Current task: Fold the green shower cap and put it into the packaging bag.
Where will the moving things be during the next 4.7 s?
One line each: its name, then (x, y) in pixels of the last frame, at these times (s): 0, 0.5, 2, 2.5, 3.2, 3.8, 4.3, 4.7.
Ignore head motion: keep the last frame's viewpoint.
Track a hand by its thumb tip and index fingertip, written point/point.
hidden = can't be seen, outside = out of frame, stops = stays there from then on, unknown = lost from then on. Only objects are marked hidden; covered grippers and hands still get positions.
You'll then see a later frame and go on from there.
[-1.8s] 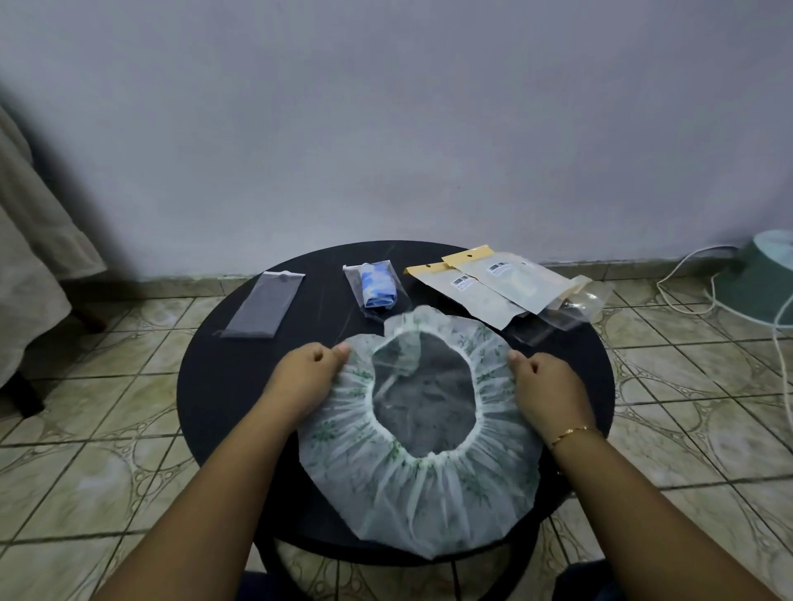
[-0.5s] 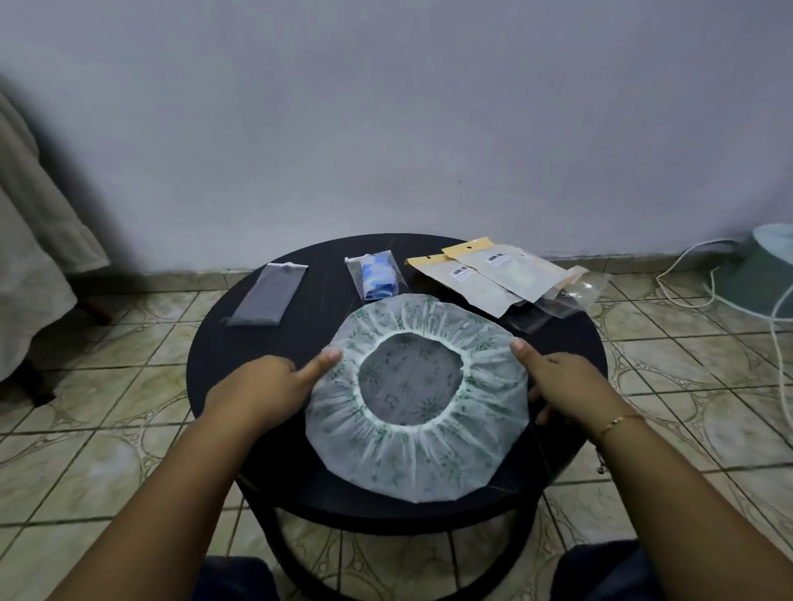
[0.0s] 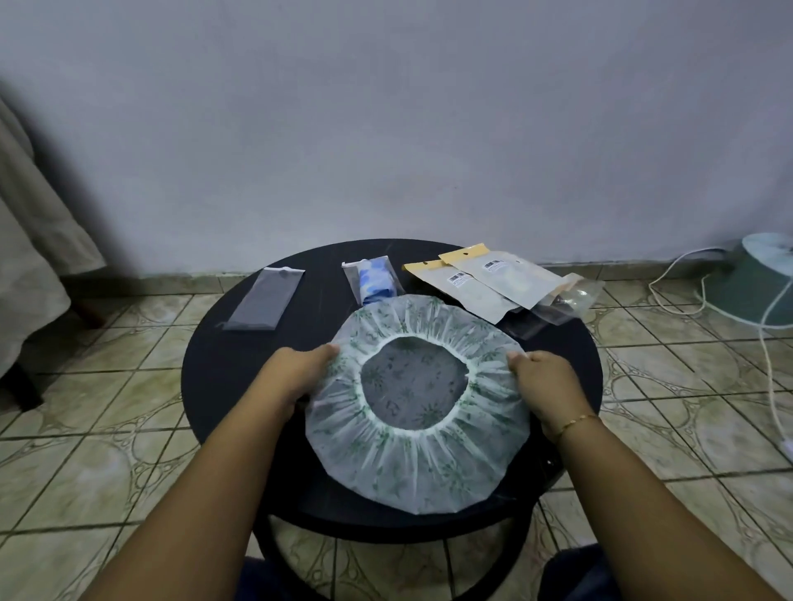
green patterned shower cap: (418, 401) (407, 390) (421, 450) (412, 418) (410, 414) (428, 407) (428, 380) (421, 372)
left hand: (338, 341)/(318, 367) (304, 331)/(288, 358) (369, 353)/(359, 345) (393, 408)/(368, 353) (310, 429)/(328, 375) (296, 429)/(333, 383) (319, 401)/(324, 408) (299, 372)/(297, 403)
right hand: (508, 345)/(514, 376) (511, 335)/(515, 362) (478, 371)/(484, 385) (440, 406)/(474, 358) (550, 405)/(504, 384) (529, 419)/(504, 401) (532, 378)/(525, 394) (520, 366)/(530, 394)

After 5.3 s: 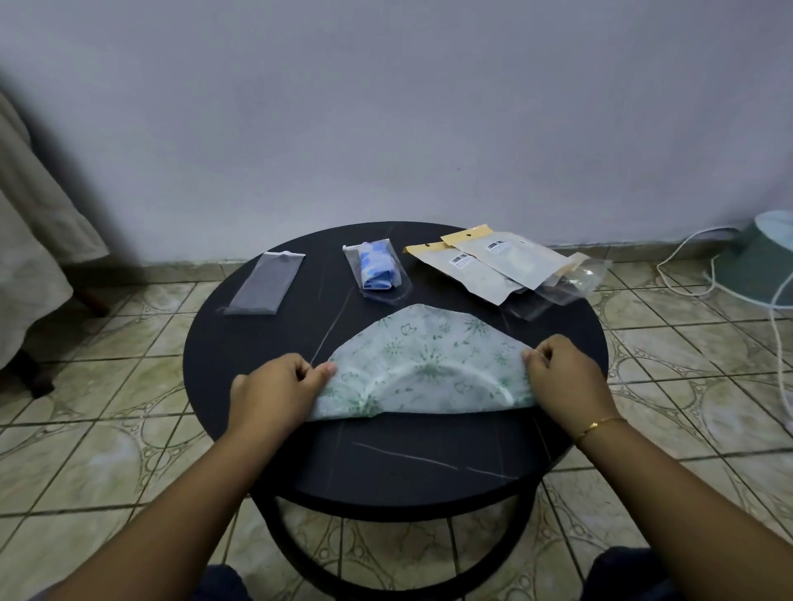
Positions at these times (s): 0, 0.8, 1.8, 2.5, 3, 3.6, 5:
green patterned shower cap: (424, 367) (449, 371) (419, 396) (417, 396) (414, 379) (414, 370) (408, 373)
left hand: (330, 354)/(306, 385) (442, 368)/(447, 333) (397, 383)/(389, 367) (431, 530)/(424, 469) (410, 425)/(406, 423) (416, 425)/(428, 418) (411, 400)/(397, 407)
right hand: (526, 347)/(536, 362) (460, 357)/(473, 326) (463, 436)/(433, 429) (474, 484)/(458, 465) (461, 403)/(470, 423) (465, 401)/(456, 393) (447, 381)/(452, 394)

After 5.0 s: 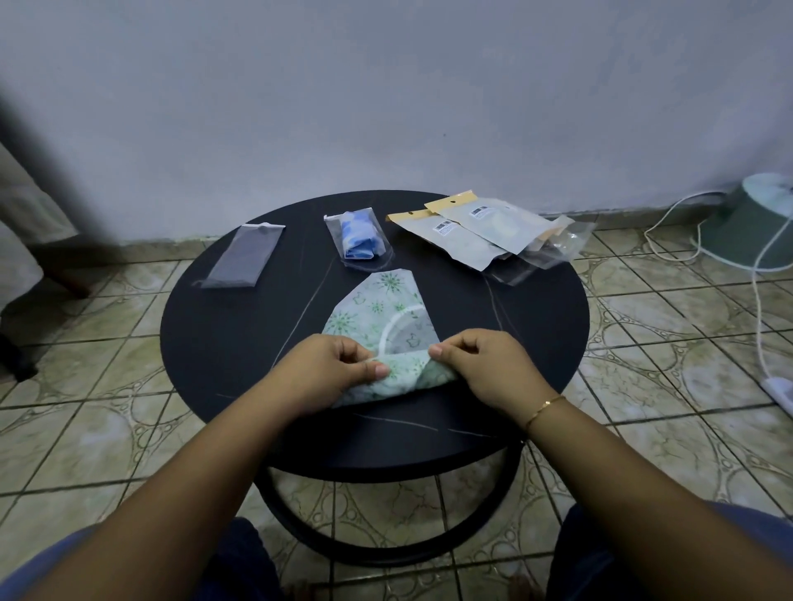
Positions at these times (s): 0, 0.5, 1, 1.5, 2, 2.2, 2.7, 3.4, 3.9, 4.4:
green patterned shower cap: (388, 340) (391, 337) (387, 335) (392, 334) (394, 334) (393, 333) (404, 328) (389, 325) (405, 318) (395, 312)
left hand: (391, 366)/(378, 373) (376, 372)/(391, 366) (380, 398)/(395, 355) (375, 373)/(391, 353) (367, 343)/(357, 322) (366, 331)/(349, 321) (374, 354)/(390, 336) (365, 303)/(341, 282) (394, 332)/(402, 306) (393, 335)/(386, 287)
right hand: (427, 346)/(433, 359) (432, 355)/(427, 334) (429, 391)/(416, 355) (431, 375)/(419, 360) (430, 339)/(435, 345) (428, 335)/(439, 347) (424, 341)/(408, 330) (427, 317)/(429, 306) (431, 302)/(442, 288) (415, 326)/(406, 286)

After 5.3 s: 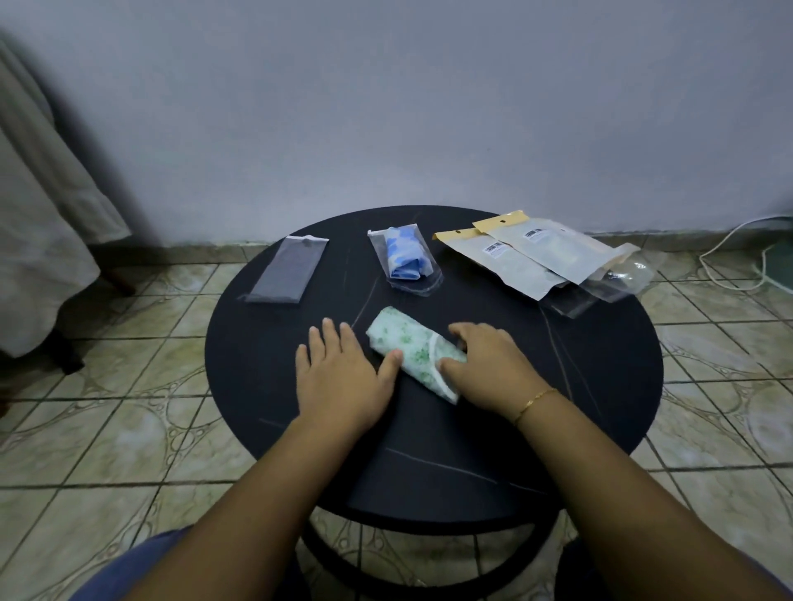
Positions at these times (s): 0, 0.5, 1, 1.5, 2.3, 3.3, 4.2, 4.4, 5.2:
green patterned shower cap: (415, 352) (385, 330) (345, 322) (354, 322) (427, 363) (422, 358) (399, 354) (396, 352) (383, 343)
clear plastic packaging bag: (289, 270) (289, 270) (289, 270) (306, 277) (371, 308) (370, 303) (356, 301) (351, 301) (364, 299)
left hand: (394, 344)/(345, 318) (381, 335)/(363, 316) (278, 309)/(248, 267) (303, 315)/(298, 307) (396, 378)/(380, 350) (403, 384)/(386, 353) (408, 387)/(395, 354) (402, 392)/(395, 348) (399, 390)/(386, 339)
right hand: (439, 359)/(444, 335) (387, 354)/(404, 315) (350, 340)/(356, 303) (360, 333)/(365, 304) (454, 360)/(428, 358) (454, 358)/(422, 344) (427, 348)/(409, 335) (423, 345)/(405, 332) (391, 407)/(374, 341)

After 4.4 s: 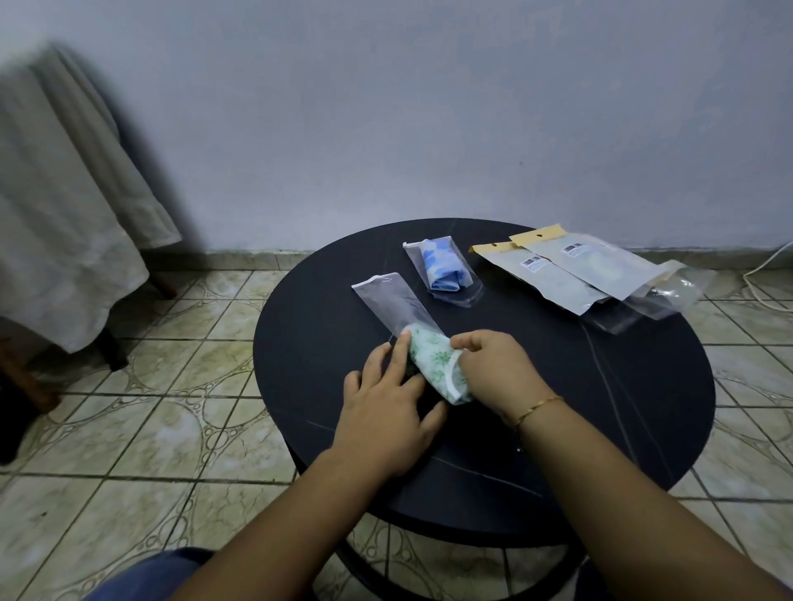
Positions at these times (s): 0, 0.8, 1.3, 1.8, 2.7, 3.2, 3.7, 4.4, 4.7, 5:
green patterned shower cap: (437, 362) (428, 352) (416, 341) (402, 317) (395, 309) (396, 331) (400, 328) (404, 325) stops
clear plastic packaging bag: (395, 311) (407, 309) (405, 313) (398, 309) (392, 310) (396, 338) (400, 332) (404, 321) stops
left hand: (449, 401)/(437, 358) (445, 399)/(428, 349) (432, 390)/(423, 364) (433, 391)/(424, 354) (423, 396)/(422, 352) (361, 385)/(374, 344) (374, 378)/(385, 362) (380, 358)/(373, 369) (382, 352)/(364, 382) (386, 346)/(366, 373)
right hand: (465, 356)/(447, 342) (436, 416)/(419, 350) (433, 379)/(421, 364) (427, 344)/(425, 348) (415, 361)/(414, 358) (464, 385)/(443, 339) (424, 385)/(420, 382) (419, 357)/(422, 370) (426, 355)/(425, 370) (436, 357)/(429, 368)

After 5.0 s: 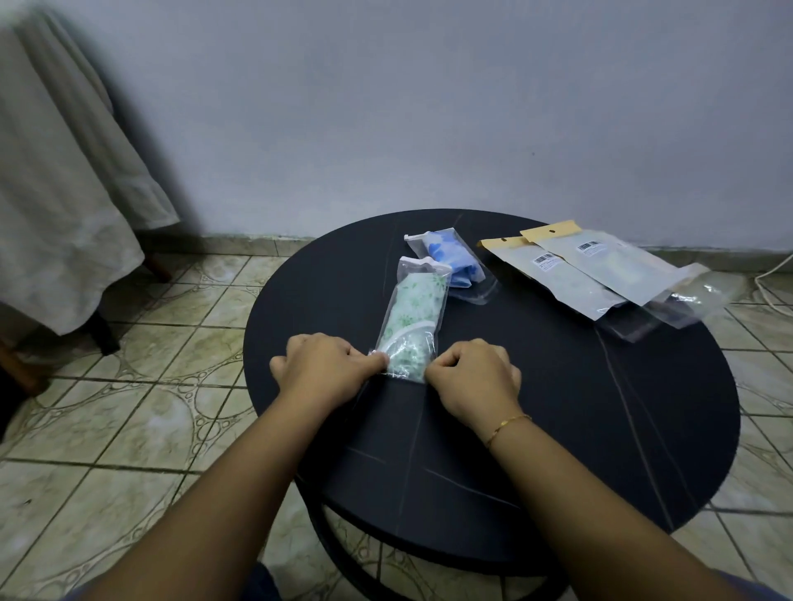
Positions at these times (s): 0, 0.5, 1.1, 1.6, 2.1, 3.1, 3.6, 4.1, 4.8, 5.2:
green patterned shower cap: (411, 325) (387, 327) (380, 320) (352, 279) (353, 290) stops
clear plastic packaging bag: (413, 320) (386, 323) (378, 317) (351, 277) (353, 288) stops
clear bag with blue shower cap: (452, 261) (452, 261) (452, 261) (452, 261) (451, 269) (478, 367) (488, 366) (489, 364) (485, 353) (467, 337)
left hand: (386, 346)/(364, 374) (375, 352)/(350, 375) (384, 375)/(386, 325) (368, 306)/(368, 275) (431, 320)/(434, 271) (458, 440)/(481, 380) (469, 432)/(453, 424) (458, 416)/(446, 398) (459, 378)/(438, 358) (463, 355)/(435, 334)
right hand: (440, 360)/(432, 372) (421, 357)/(405, 328) (393, 378)/(385, 337) (424, 321)/(409, 293) (454, 318)/(450, 306) (535, 444)/(476, 394) (519, 455)/(503, 436) (519, 413)/(521, 408) (514, 388)/(489, 369) (471, 412)/(496, 393)

